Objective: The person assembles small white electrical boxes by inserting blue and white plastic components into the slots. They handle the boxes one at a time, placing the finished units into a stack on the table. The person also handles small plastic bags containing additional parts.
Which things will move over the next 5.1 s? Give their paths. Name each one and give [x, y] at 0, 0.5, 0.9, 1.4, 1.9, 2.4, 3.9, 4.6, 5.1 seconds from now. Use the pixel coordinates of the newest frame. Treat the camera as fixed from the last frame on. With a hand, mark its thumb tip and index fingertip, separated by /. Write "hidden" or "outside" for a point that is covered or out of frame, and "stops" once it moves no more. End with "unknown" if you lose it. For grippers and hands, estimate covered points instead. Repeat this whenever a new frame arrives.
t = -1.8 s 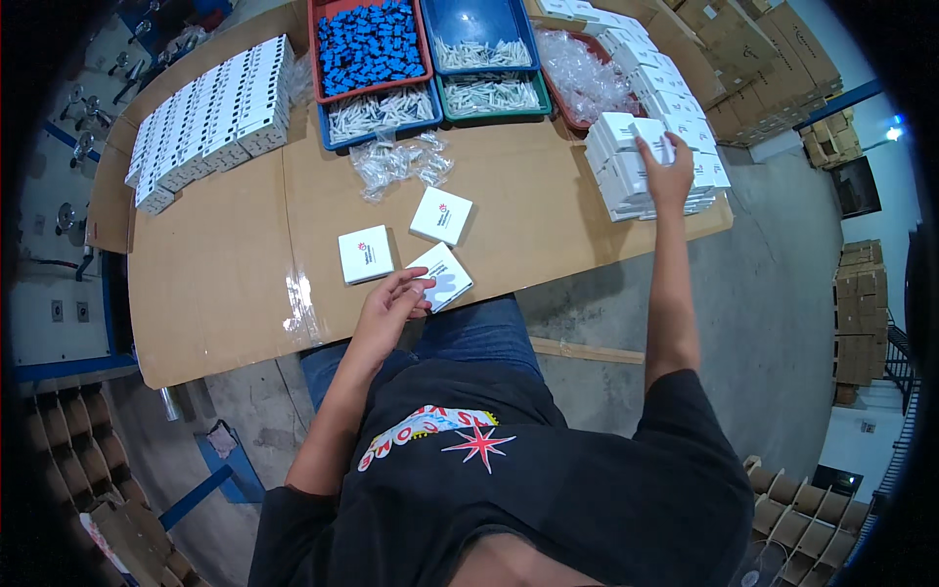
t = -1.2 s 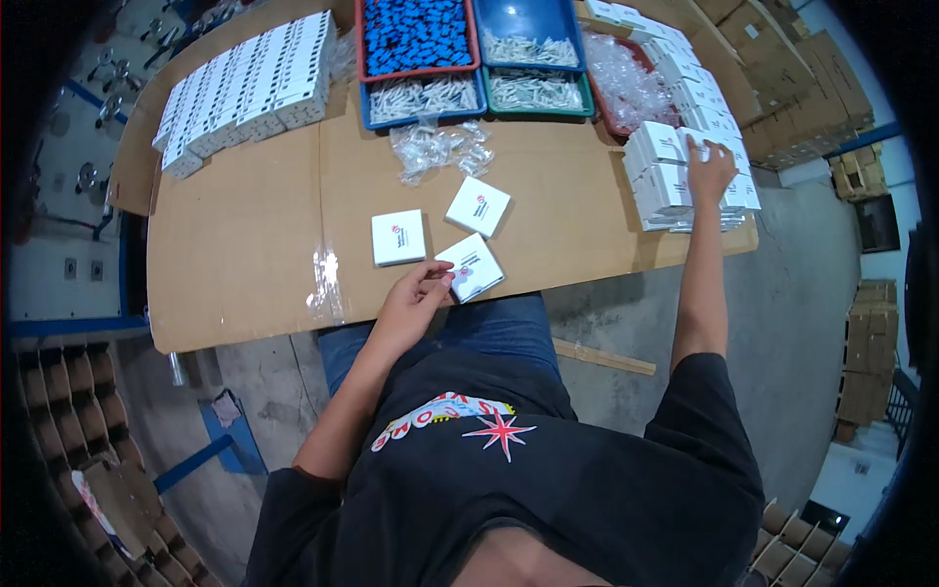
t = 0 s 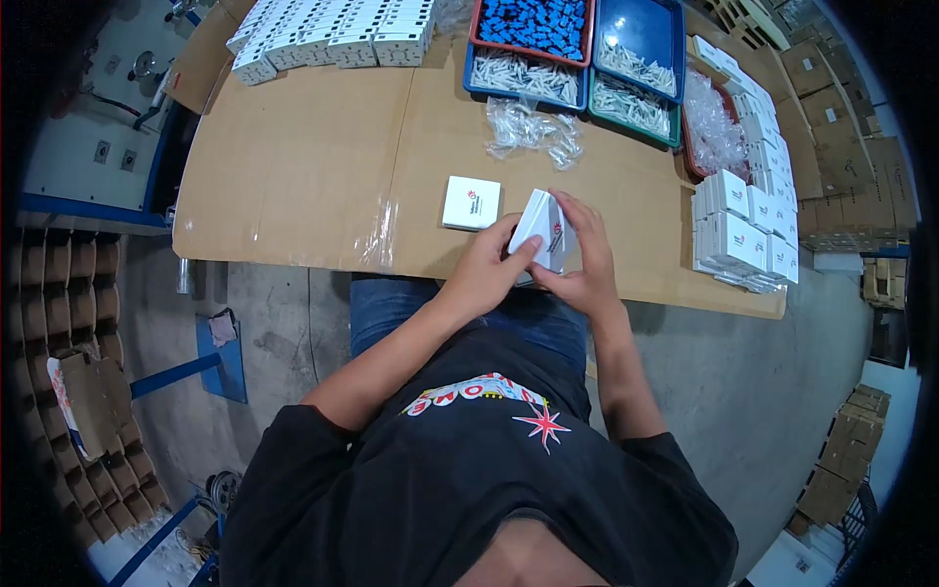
small white box with logo: [540, 230] [532, 245] [505, 192] [521, 243] [498, 274] [525, 313] [766, 248] stops
small white box with logo: [525, 274] [525, 274] [525, 274] [525, 274] [525, 274] [525, 274] [531, 252] [523, 255] [517, 248]
left hand: [538, 241]/[538, 224] [531, 267]/[531, 243] [490, 218]/[496, 199] [509, 248]/[512, 216] [498, 243]/[500, 221] [524, 297]/[526, 248] [488, 268]/[484, 281] [504, 235]/[530, 250] [498, 231]/[526, 240]
right hand: [539, 257]/[561, 194] [559, 201]/[554, 224] [543, 219]/[546, 205] [529, 259]/[531, 232] [518, 301]/[519, 225] [528, 342]/[529, 290] [547, 267]/[576, 228] [515, 288]/[530, 230] [514, 286]/[527, 225]

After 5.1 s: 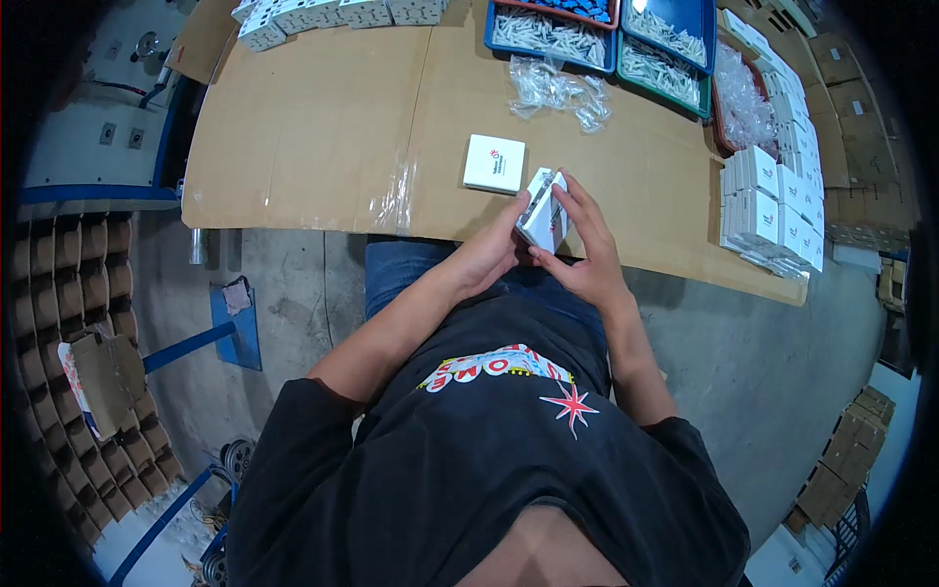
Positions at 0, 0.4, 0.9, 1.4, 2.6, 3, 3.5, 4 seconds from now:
small white box with logo: [543, 211] [540, 209] [562, 214] [566, 210] [755, 167] [769, 167] stops
left hand: [523, 193]/[552, 204] [539, 215]/[549, 206] [559, 248]/[560, 209] [559, 233]/[559, 213] [516, 189]/[517, 159] [482, 177]/[481, 155] [463, 188]/[446, 149] [443, 177]/[449, 172]
right hand: [538, 251]/[554, 187] [538, 252]/[550, 189] [609, 164]/[582, 188] [620, 164]/[582, 192] [729, 165]/[763, 159] [753, 159]/[780, 169] [701, 151]/[721, 140] [493, 194]/[487, 141]

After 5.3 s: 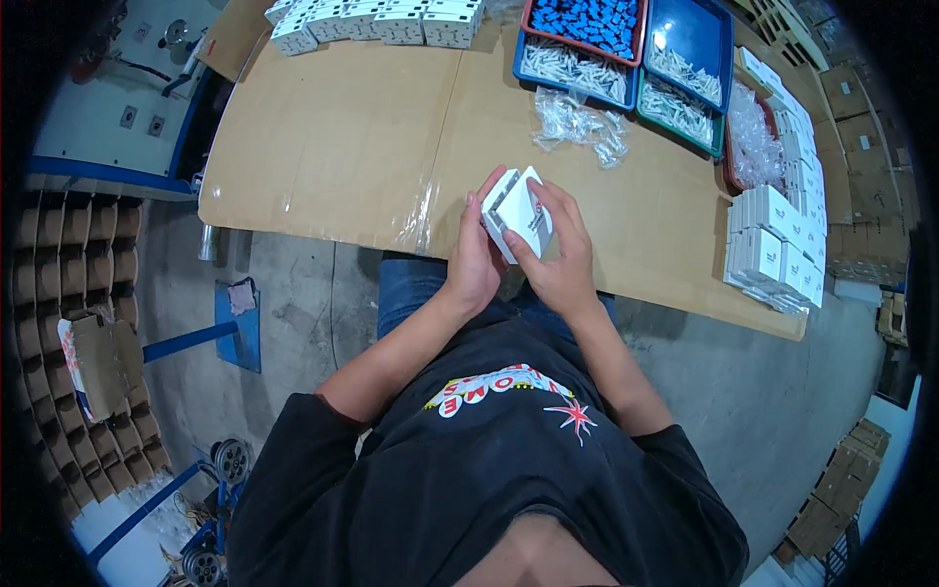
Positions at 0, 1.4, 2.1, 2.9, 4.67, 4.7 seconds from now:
small white box with logo: [518, 214] [537, 233] [541, 210] [776, 253] stops
left hand: [468, 192]/[506, 171] [542, 242]/[541, 207] [511, 202]/[525, 204] [549, 253]/[549, 243] [528, 196]/[532, 195] [526, 196]/[531, 195]
right hand: [506, 239]/[533, 185] [571, 166]/[557, 201] [528, 248]/[556, 210] [754, 255]/[777, 257] [550, 201]/[542, 201] [549, 199]/[542, 200]

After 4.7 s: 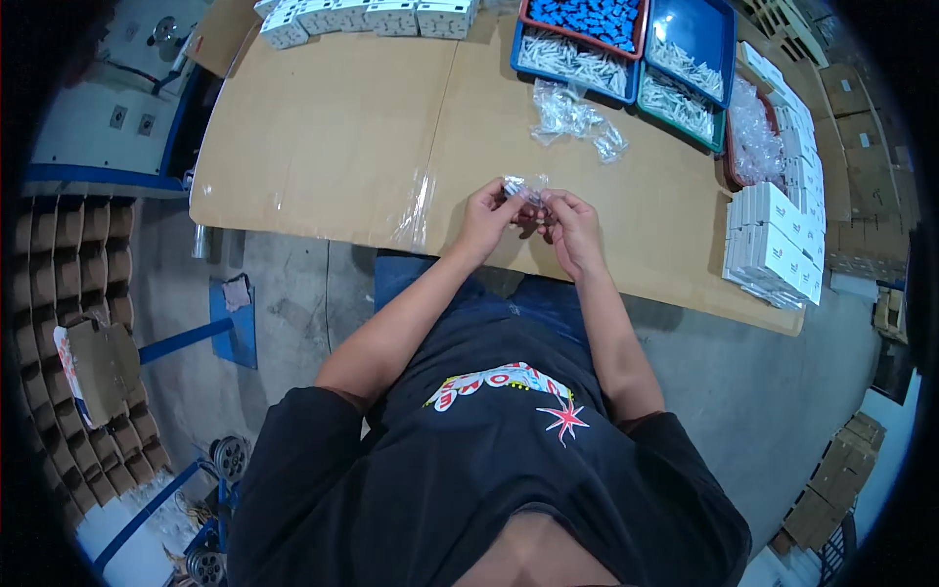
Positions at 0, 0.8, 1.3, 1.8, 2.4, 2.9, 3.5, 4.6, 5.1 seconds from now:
left hand: [524, 191]/[529, 190] [532, 200]/[530, 196] [528, 199]/[525, 199] [517, 191]/[518, 183] [520, 198]/[521, 183] [516, 192]/[516, 186] [505, 182]/[507, 178] [500, 178]/[510, 172] [506, 181]/[514, 174]
right hand: [547, 194]/[540, 195] [546, 194]/[541, 196] [535, 197]/[539, 200] [540, 197]/[537, 193] [547, 206]/[539, 202] [537, 204]/[533, 202] [618, 120]/[611, 126] [536, 181]/[532, 182] [526, 192]/[531, 190]

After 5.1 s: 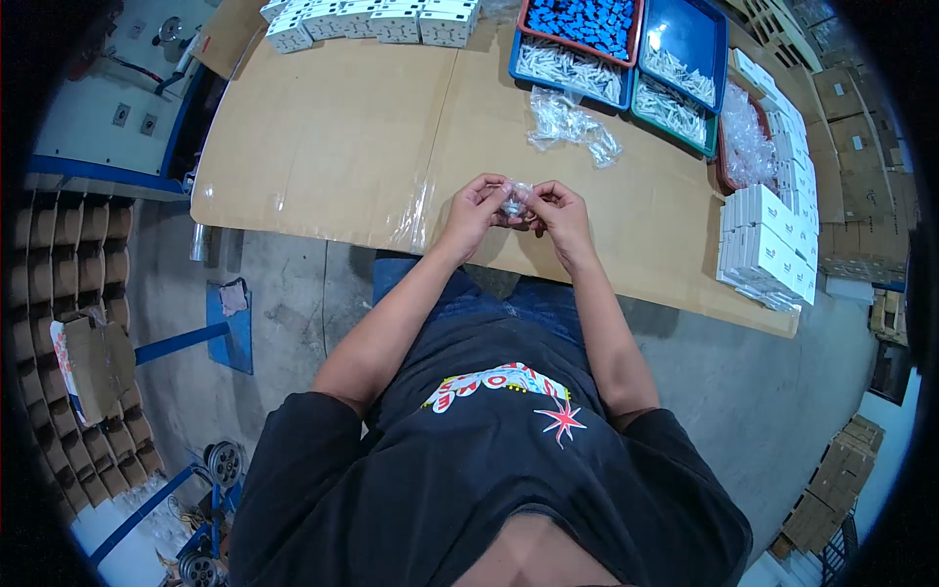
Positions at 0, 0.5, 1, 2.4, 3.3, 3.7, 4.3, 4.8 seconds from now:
small clear plastic parts bag: [515, 201] [518, 196] [518, 193] [526, 210] [526, 205] [535, 189] [639, 157] [702, 143]
left hand: [504, 185]/[511, 180] [508, 190]/[513, 171] [522, 209]/[522, 171] [519, 219]/[528, 190] [530, 214]/[532, 192] [542, 195]/[542, 173] [538, 214]/[537, 193] [540, 218]/[539, 200]
right hand: [523, 196]/[529, 194] [523, 196]/[519, 190] [534, 195]/[533, 186] [542, 211]/[542, 217] [542, 204]/[541, 205] [556, 200]/[545, 181] [645, 152]/[639, 148] [673, 109]/[675, 103]

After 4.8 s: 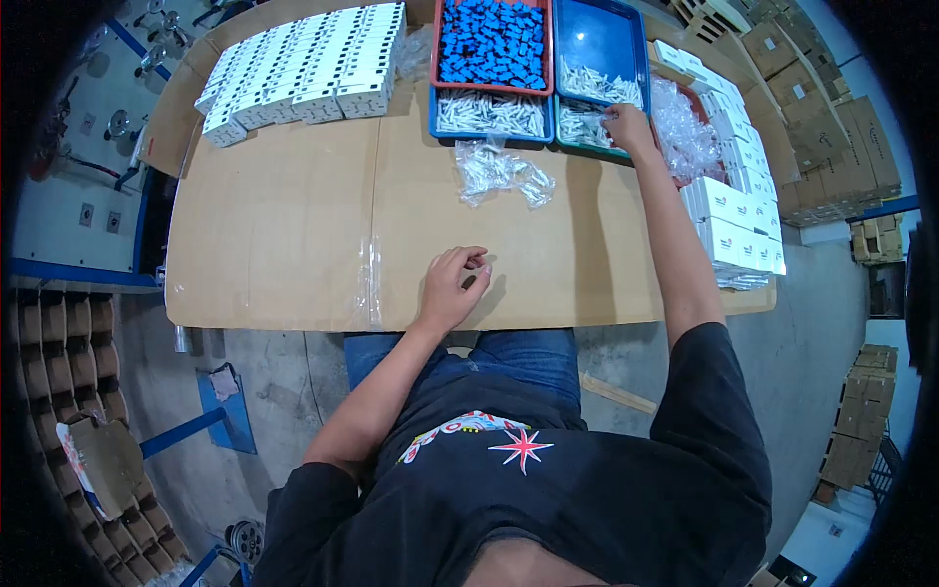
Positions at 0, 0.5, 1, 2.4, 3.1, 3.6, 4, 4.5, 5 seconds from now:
small clear plastic parts bag: [638, 150] [684, 127] [717, 111] hidden hidden hidden hidden hidden hidden
left hand: [487, 271]/[483, 254] [487, 269]/[483, 255] [492, 270]/[489, 257] [490, 264]/[480, 253] [473, 257]/[470, 256] stops
right hand: [603, 122]/[605, 116] [615, 126]/[613, 111] [715, 120]/[724, 122] [491, 242]/[487, 245] [482, 251]/[481, 253] [481, 250]/[481, 254] [481, 252]/[482, 255] [484, 253]/[483, 257] [482, 252]/[485, 249]

